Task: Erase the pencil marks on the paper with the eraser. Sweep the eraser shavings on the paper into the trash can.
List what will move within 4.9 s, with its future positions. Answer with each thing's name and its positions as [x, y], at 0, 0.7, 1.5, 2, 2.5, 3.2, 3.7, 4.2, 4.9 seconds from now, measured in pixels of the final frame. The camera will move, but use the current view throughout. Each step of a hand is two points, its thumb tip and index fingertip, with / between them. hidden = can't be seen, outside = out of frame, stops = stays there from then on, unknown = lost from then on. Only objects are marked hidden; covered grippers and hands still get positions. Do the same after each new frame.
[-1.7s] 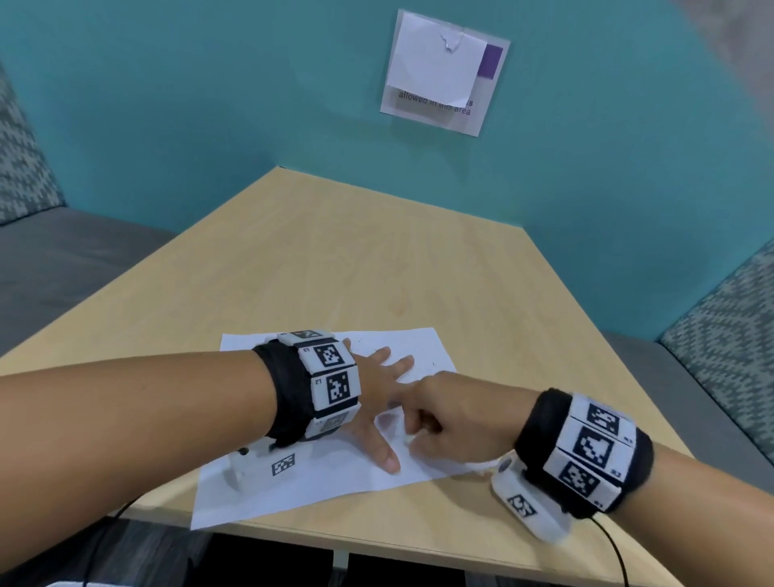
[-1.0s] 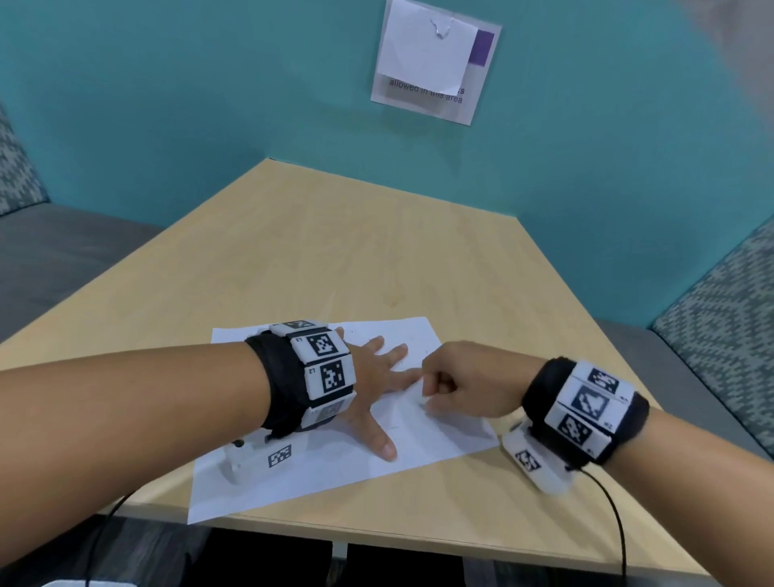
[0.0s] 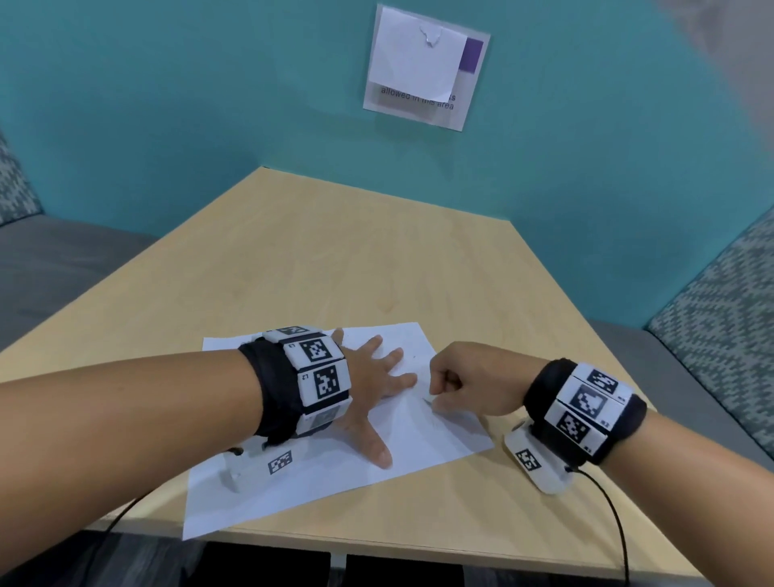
white sheet of paper: [331, 414] [331, 414] [331, 414] [331, 414] [331, 414] [331, 414] [331, 414] [325, 413] [288, 443]
small white eraser: [429, 399] [417, 435] [428, 437] [437, 414] [437, 417] [428, 437] [447, 420] [499, 395] [509, 420]
left hand: [384, 463]/[419, 372] [403, 465]/[435, 398] [404, 465]/[446, 384] [402, 464]/[444, 379] [403, 463]/[443, 383] [403, 465]/[444, 386] [402, 464]/[440, 376] [395, 474]/[438, 384] [133, 420]/[98, 324]
right hand: [434, 399]/[441, 397] [427, 434]/[427, 428] [434, 435]/[438, 431] [443, 413]/[445, 410] [441, 420]/[441, 413] [435, 435]/[436, 428] [450, 424]/[452, 417] [496, 390]/[501, 388] [423, 480]/[440, 479]

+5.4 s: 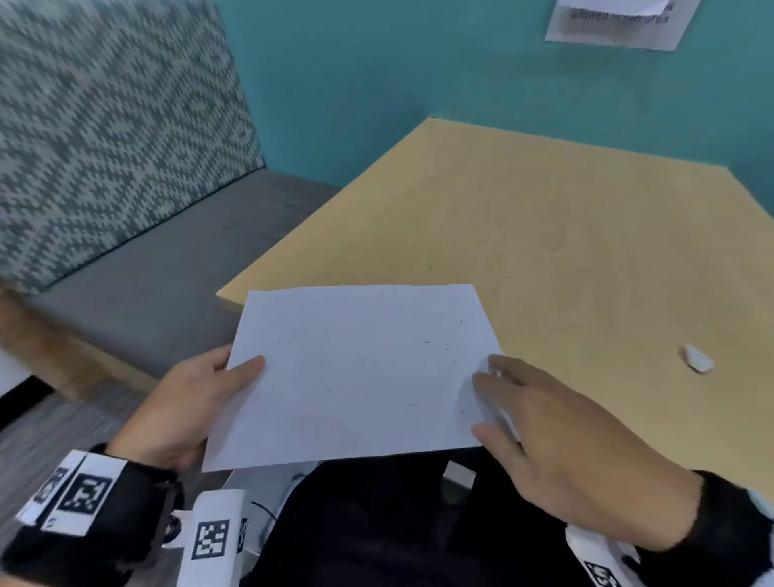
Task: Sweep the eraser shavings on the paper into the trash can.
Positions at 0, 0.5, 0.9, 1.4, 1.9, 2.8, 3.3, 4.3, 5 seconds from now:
white sheet of paper: [362, 372] [310, 459] [255, 489] [281, 448] [310, 445] [273, 436] [273, 435] [282, 438] [282, 436]
left hand: [275, 363]/[275, 358] [160, 510]/[176, 466] [99, 541]/[115, 520] [188, 491]/[193, 486] [258, 488]/[260, 483] [276, 435]/[271, 407] [284, 428]/[283, 399] [277, 399]/[271, 374] [267, 436]/[267, 414]
right hand: [475, 414]/[481, 409] [414, 431]/[388, 439] [323, 457]/[311, 443] [314, 419]/[305, 413] [321, 410]/[322, 412] [290, 415]/[272, 421] [300, 420]/[275, 423] [307, 419]/[286, 424] [314, 417]/[286, 417]

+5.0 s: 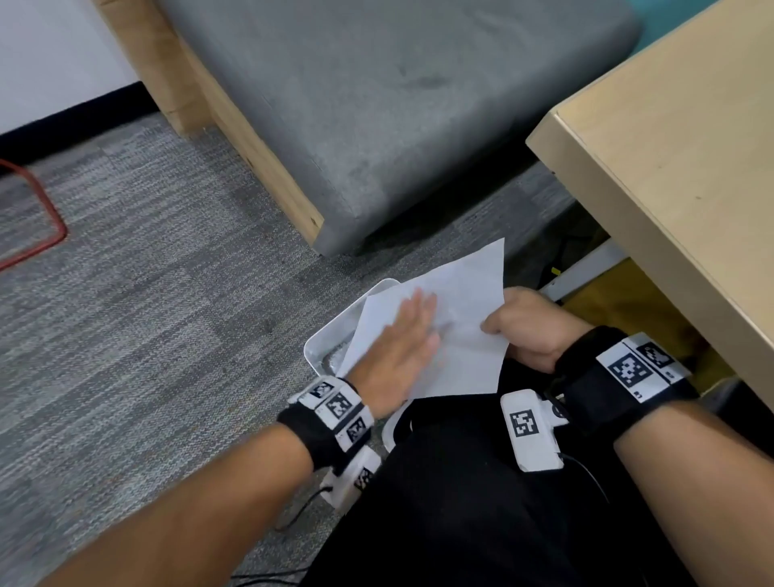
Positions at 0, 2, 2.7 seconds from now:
white sheet of paper: [433, 329] outside outside
left hand: [434, 336]/[428, 297] [653, 400]/[691, 187] outside

